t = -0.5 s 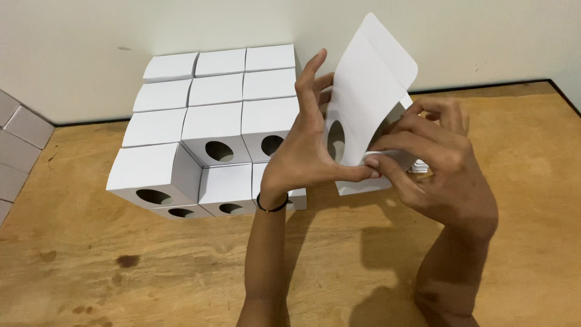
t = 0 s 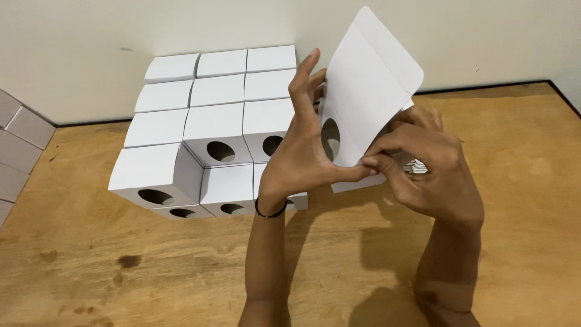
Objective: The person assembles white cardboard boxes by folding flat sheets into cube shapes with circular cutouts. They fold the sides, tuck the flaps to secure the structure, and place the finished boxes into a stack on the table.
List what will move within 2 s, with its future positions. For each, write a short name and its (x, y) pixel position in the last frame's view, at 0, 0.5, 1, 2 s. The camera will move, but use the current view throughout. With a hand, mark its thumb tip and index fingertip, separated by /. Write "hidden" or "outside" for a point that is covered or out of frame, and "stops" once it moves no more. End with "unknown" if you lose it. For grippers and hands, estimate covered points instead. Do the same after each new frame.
white cardboard box with round cutout and open lid: (365, 125) (365, 129) (370, 133) (364, 175)
left hand: (378, 167)/(311, 54) (371, 168)/(303, 49) (358, 170)/(297, 51) (343, 209)/(340, 78)
right hand: (363, 155)/(369, 157) (372, 145)/(383, 146) (391, 139)/(398, 143) (404, 121)/(404, 111)

